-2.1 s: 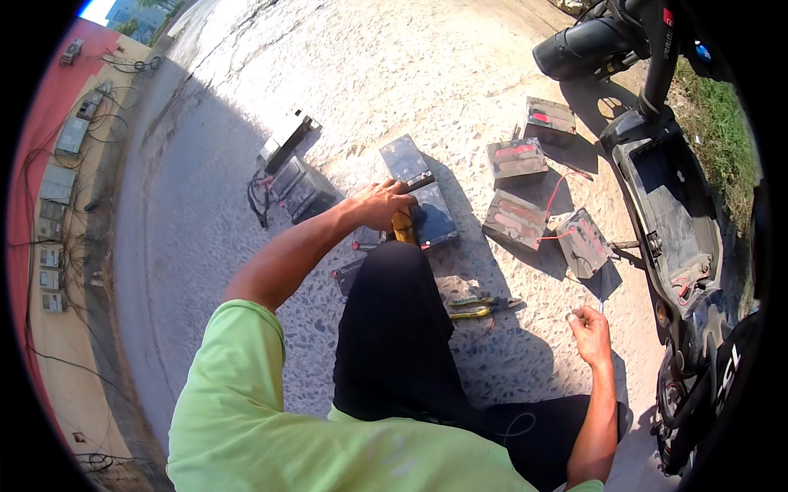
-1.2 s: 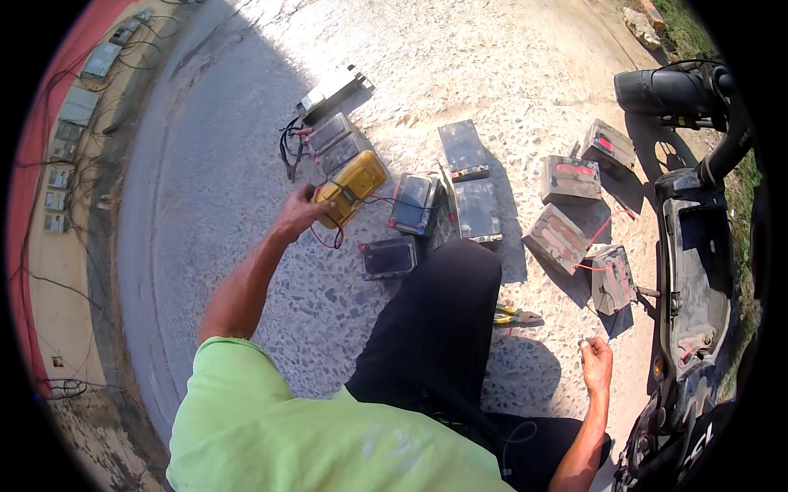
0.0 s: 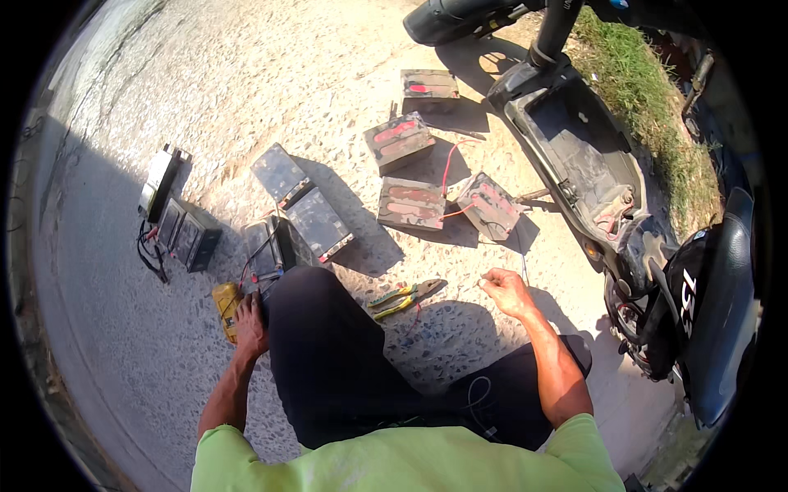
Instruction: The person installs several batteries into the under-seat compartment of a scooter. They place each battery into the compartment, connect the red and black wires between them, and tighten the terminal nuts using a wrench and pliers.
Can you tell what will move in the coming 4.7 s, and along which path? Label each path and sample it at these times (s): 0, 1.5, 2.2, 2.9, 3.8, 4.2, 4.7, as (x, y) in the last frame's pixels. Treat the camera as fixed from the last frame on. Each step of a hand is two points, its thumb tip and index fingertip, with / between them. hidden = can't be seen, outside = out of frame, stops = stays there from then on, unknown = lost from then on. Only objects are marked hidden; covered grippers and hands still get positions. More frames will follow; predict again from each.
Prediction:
yellow multimeter with leads: (229, 310) (246, 327) stops
dark green-black battery: hidden (262, 267) (562, 263) (565, 298) (527, 289) (538, 288) (544, 272)
thin blue wire: (523, 264) (564, 304) hidden hidden (538, 313) (541, 332) (542, 336)
left hand: (275, 324)/(253, 293) (256, 274)/(213, 228) (596, 253)/(551, 203) (542, 308)/(609, 279) (505, 311)/(552, 266) (512, 307)/(557, 266) (520, 288)/(561, 253)
right hand: (483, 284)/(484, 283) (523, 268)/(518, 265) (583, 278)/(550, 255) (587, 307)/(566, 303) (563, 308)/(541, 306) (561, 317)/(550, 318) (564, 317)/(557, 321)

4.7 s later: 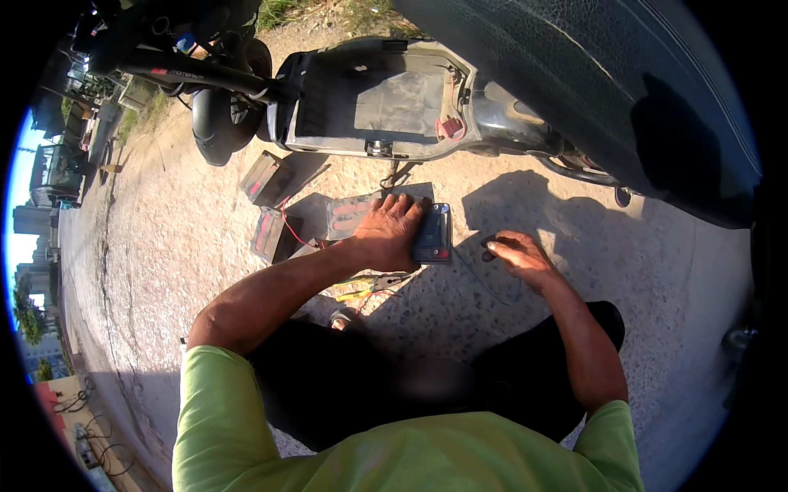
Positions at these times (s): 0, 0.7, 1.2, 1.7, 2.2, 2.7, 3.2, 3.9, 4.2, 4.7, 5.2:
dark green-black battery: (421, 231) (391, 149) (384, 103) (420, 89) (414, 89) (420, 83) stops
dusty gray-black battery: (268, 328) (268, 328) (268, 328) (268, 328) (268, 328) (268, 328) (268, 328) (268, 328) (268, 328) (269, 322) (286, 320)
thin blue wire: (480, 280) (469, 268) (472, 254) (516, 275) (497, 274) (491, 269) (480, 269) (466, 220) (459, 199) (447, 165) (444, 177)
small black plastic piece: (489, 248) (497, 233) (516, 248) (530, 309) (530, 288) (521, 283) (500, 245) hidden hidden hidden hidden
left hand: (411, 264)/(424, 199) (388, 189)/(378, 118) (386, 136)/(375, 69) (407, 105)/(420, 64) (397, 113)/(389, 64) (410, 108)/(393, 62) (362, 118)/(343, 80) (239, 327)/(233, 323) (265, 349)/(261, 347) (295, 346)/(291, 314) (310, 338)/(275, 306)
right hand: (486, 245)/(488, 252) (499, 228)/(491, 228) (516, 247)/(511, 240) (530, 315)/(527, 305) (528, 297)/(523, 289) (519, 290)/(515, 284) (506, 250)/(494, 237) (447, 121)/(440, 116) (451, 116)/(445, 111) (437, 131)/(431, 126) (444, 116)/(439, 107)

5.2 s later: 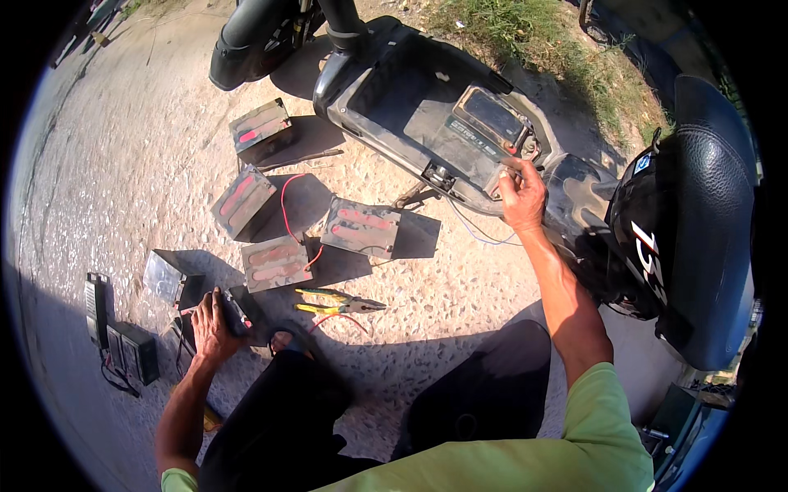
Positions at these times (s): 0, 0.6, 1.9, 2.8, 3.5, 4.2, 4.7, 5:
dusty gray-black battery: (229, 315) (225, 319) (470, 143) stops
left hand: (244, 337)/(214, 288) (246, 335)/(217, 291) (430, 166)/(489, 107) (450, 174)/(497, 133) (451, 135)/(448, 106) (452, 145)/(427, 134) (306, 301)/(302, 281) (253, 365)/(246, 355)
right hand: (503, 174)/(504, 163) (497, 186)/(495, 176) (496, 190)/(503, 182) (496, 187)/(499, 182) (496, 189)/(499, 185) (496, 186)/(500, 179) (507, 176)/(511, 168) (514, 169)/(518, 161)

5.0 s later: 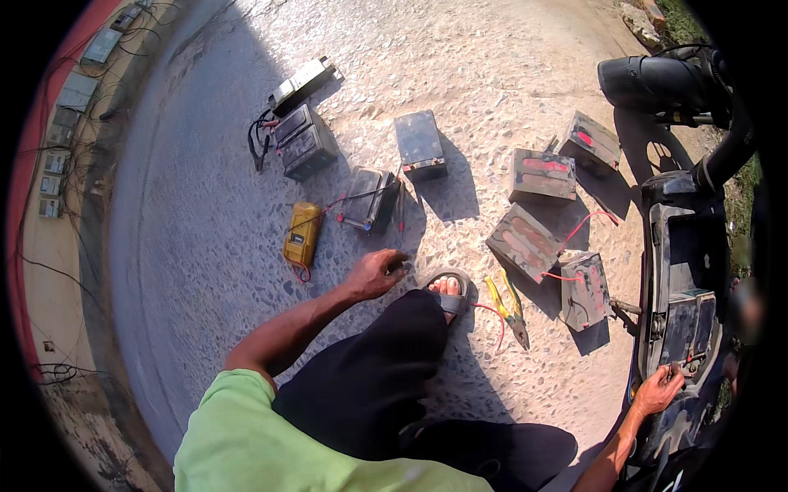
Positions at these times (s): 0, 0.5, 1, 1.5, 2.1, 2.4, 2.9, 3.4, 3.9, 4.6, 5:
dark green-black battery: (371, 200) (371, 200) (388, 217) (402, 209) (589, 284) (702, 282) (713, 267) (711, 266) (701, 269) (700, 257) (703, 272)
left hand: (405, 272)/(407, 258) (355, 208)/(336, 211) (392, 247)/(383, 212) (386, 231)/(396, 180) (526, 285)/(589, 230) (670, 267)/(721, 259) (694, 257)/(724, 264) (691, 255)/(721, 263) (685, 258)/(712, 266) (676, 240)/(709, 226) (679, 255)/(705, 242)
right hand: (670, 368)/(675, 366) (667, 369)/(673, 367) (666, 369)/(672, 367) (663, 366)/(669, 363) (658, 364)/(665, 361) (654, 364)/(664, 360) (654, 364)/(664, 359) (654, 362)/(662, 358) (651, 364)/(660, 360) (650, 364)/(661, 361) (657, 364)/(665, 360)

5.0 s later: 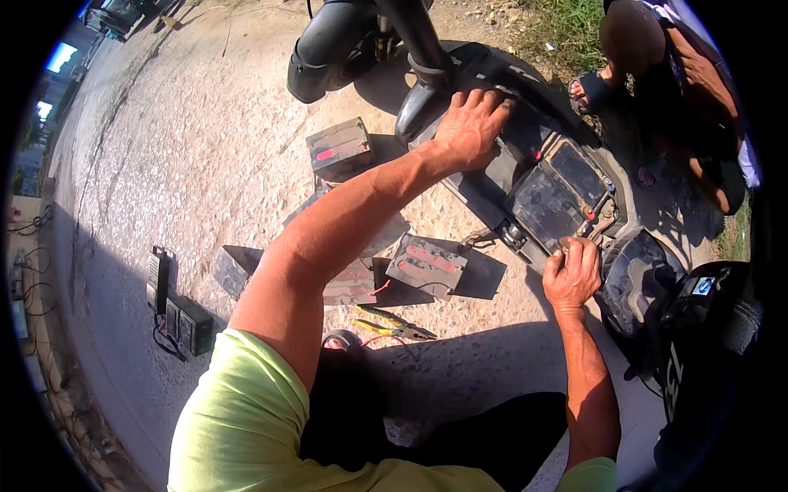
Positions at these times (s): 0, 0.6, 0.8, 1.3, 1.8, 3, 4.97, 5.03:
dusty gray-black battery: (234, 271) (234, 271) (239, 269) (252, 260) (245, 264) (256, 262) stops
left hand: (486, 146)/(501, 104) (240, 289)/(233, 284) (244, 283)/(233, 288) (281, 268)/(276, 277) (291, 274)/(279, 262) (259, 281)/(246, 238) stops
right hand: (560, 249)/(565, 238) (572, 235)/(578, 223) (575, 236)/(581, 223) (576, 237)/(582, 225) (573, 244)/(581, 233) (567, 247)/(573, 234) stops

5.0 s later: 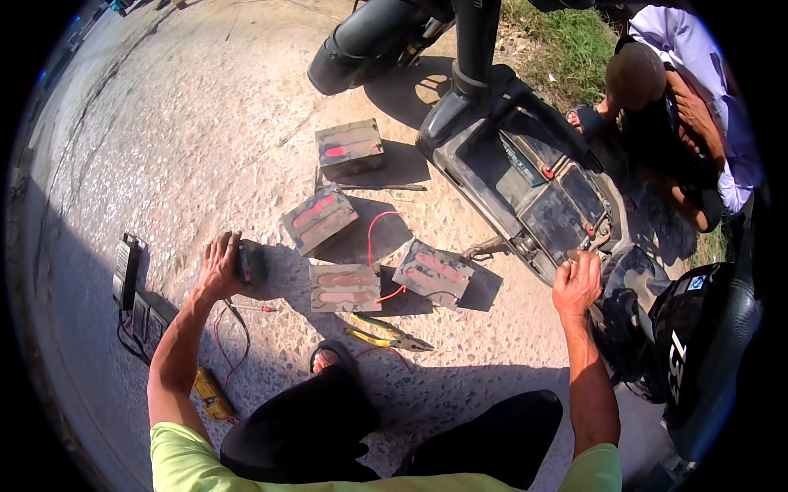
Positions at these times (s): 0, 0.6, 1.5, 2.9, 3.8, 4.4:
dusty gray-black battery: (245, 263) (237, 264) (520, 177) (512, 171) (510, 177) (502, 178)
left hand: (245, 283)/(234, 232) (244, 280)/(230, 238) (484, 189)/(540, 131) (485, 179)/(532, 144) (492, 194)/(541, 162) (528, 162)/(530, 131)
right hand: (568, 263)/(575, 253) (565, 263)/(571, 253) (557, 266)/(565, 254) stops

